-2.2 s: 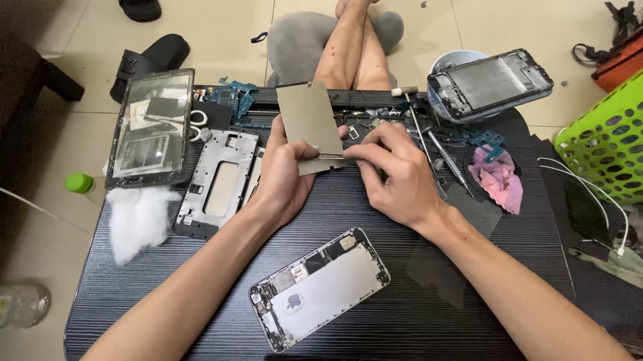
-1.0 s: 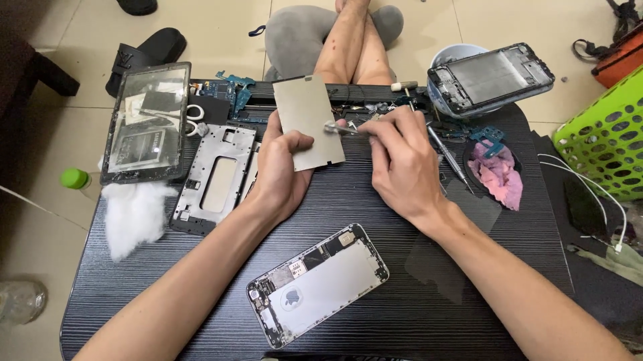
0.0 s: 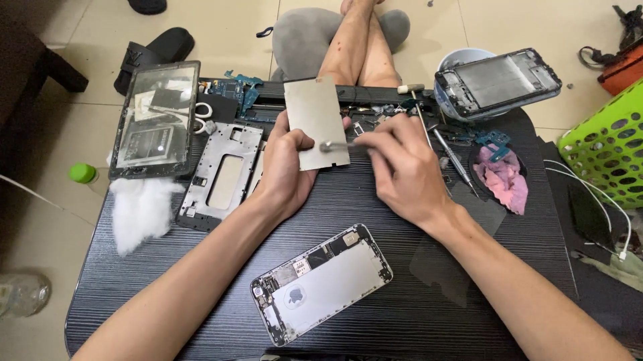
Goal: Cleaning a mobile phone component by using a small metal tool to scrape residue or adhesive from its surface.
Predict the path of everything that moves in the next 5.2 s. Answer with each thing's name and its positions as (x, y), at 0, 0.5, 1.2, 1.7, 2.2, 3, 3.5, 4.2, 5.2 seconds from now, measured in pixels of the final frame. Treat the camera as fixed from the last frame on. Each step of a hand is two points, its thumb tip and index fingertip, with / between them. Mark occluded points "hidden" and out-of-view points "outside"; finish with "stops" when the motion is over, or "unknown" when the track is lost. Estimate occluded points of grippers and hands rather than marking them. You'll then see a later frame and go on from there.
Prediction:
thin silver metal plate: (316, 122) (320, 125) (312, 121) (313, 120) (323, 126) (319, 132) (330, 146) (334, 150) (328, 150)
metal tweezers: (359, 144) (378, 126) (379, 125) (382, 132) (384, 121) (381, 125) (376, 130) (380, 142) (370, 169)
small grey cotton wad: (325, 146) (350, 115) (351, 112) hidden hidden hidden hidden hidden hidden
left hand: (314, 150)/(312, 104) (320, 150)/(323, 104) (317, 123)/(317, 106) (319, 122)/(314, 106) (321, 112)/(327, 115) (300, 95)/(324, 111) (329, 115)/(318, 114) (288, 115)/(308, 119) (294, 111)/(319, 119)
right hand: (375, 145)/(359, 144) (396, 132)/(382, 126) (397, 131)/(382, 124) (399, 142)/(387, 133) (405, 130)/(390, 119) (398, 131)/(384, 119) (394, 134)/(377, 119) (389, 138)/(366, 129) (357, 157)/(351, 144)

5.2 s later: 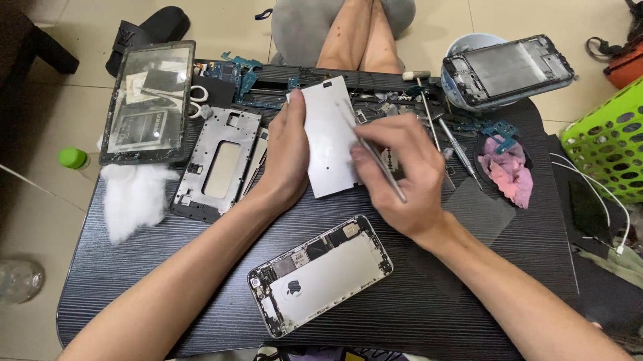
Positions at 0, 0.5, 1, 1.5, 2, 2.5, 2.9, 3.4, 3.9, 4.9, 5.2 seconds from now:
thin silver metal plate: (330, 136) (346, 124) (352, 116) (352, 113) (352, 114) (352, 114) (348, 132) (325, 127) (356, 114) (344, 118) (342, 119)
metal tweezers: (375, 156) (368, 152) (364, 150) (370, 150) (369, 149) (368, 148) (378, 142) (383, 142) (424, 132) (423, 122) (425, 128)
left hand: (296, 93)/(320, 103) (335, 130)/(346, 114) (347, 134)/(358, 116) (347, 138)/(357, 116) (348, 137)/(357, 115) (346, 137)/(354, 116) (345, 124)/(347, 111) (303, 95)/(314, 104) (305, 108)/(305, 93) (329, 102)/(316, 99) (331, 99)/(324, 104)
right hand: (361, 144)/(355, 130) (352, 144)/(348, 128) (346, 143)/(343, 128) (353, 136)/(347, 125) (354, 136)/(348, 124) (351, 137)/(346, 124) (366, 132)/(359, 117) (357, 141)/(362, 119) (404, 121)/(411, 105) (408, 118)/(407, 100) (395, 121)/(412, 104)

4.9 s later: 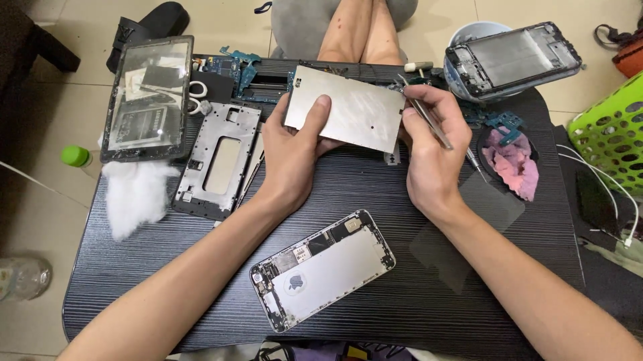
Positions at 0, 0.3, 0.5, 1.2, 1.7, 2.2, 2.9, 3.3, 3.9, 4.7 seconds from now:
thin silver metal plate: (345, 109) (342, 111) (340, 105) (304, 88) (308, 84) (305, 83) (305, 83) (305, 83) (303, 76) (302, 83)
metal tweezers: (425, 112) (427, 118) (426, 121) (419, 122) (411, 131) (405, 138) (406, 136) (405, 136) (402, 139) (405, 134)
left hand: (329, 93)/(317, 91) (331, 89)/(324, 95) (357, 107)/(331, 108) (331, 106)/(329, 98) (328, 100)/(326, 97) (324, 106)/(326, 92) stops
right hand: (410, 109)/(409, 90) (396, 112)/(414, 94) (397, 110)/(409, 98) (408, 102)/(395, 99) (387, 113)/(392, 103) (378, 126)/(380, 116) (378, 125)/(381, 117) (377, 124)/(380, 116) (375, 129)/(376, 118) (381, 123)/(382, 117)

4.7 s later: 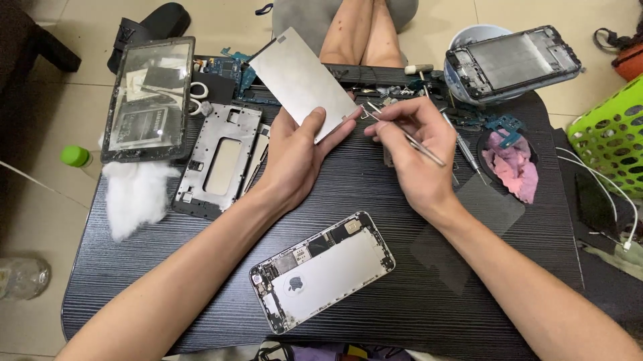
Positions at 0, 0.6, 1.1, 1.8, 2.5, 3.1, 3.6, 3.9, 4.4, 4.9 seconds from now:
right hand: (382, 125)/(384, 120) (381, 124)/(386, 115) (375, 124)/(375, 120) (383, 117)/(383, 106) (382, 117)/(382, 107) (384, 114)/(383, 106) (379, 121)/(374, 113) (386, 113)/(386, 109) stops

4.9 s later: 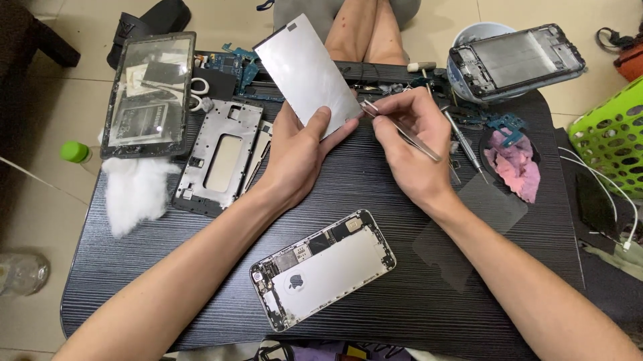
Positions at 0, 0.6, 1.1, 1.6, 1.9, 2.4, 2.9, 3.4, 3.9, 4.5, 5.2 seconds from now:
metal tweezers: (403, 130) (406, 128) (406, 128) (405, 128) (405, 128) (406, 127) (407, 128) (406, 128) (406, 127) (403, 128) (416, 122)
right hand: (383, 116)/(384, 108) (382, 116)/(388, 108) (383, 115)/(389, 109) (382, 117)/(388, 110) (381, 115)/(387, 109) (380, 116)/(385, 109) (382, 115)/(387, 109) (381, 114)/(387, 108) (382, 114)/(387, 108) (382, 112)/(388, 106) (390, 104)/(396, 97)

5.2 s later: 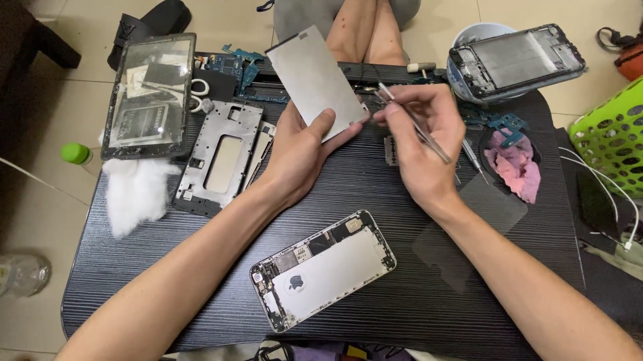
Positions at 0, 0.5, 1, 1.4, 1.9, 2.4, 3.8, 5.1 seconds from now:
thin silver metal plate: (316, 83) (342, 93) (335, 91) (336, 107) (361, 93) (327, 85) (295, 91) (344, 177)
metal tweezers: (415, 123) (406, 130) (412, 136) (398, 133) (427, 124) (416, 129) (378, 159) (394, 157)
left hand: (335, 109)/(333, 94) (361, 117)/(352, 107) (320, 91)/(347, 109) (356, 123)/(325, 96) (303, 96)/(334, 107) (316, 104)/(311, 99) (284, 99)/(276, 87) (335, 155)/(340, 146)
right hand: (389, 105)/(395, 98) (375, 109)/(375, 104) (386, 104)/(384, 112) (372, 117)/(374, 112) (404, 102)/(404, 100) (397, 102)/(385, 98) (349, 141)/(340, 133) (377, 134)/(366, 132)

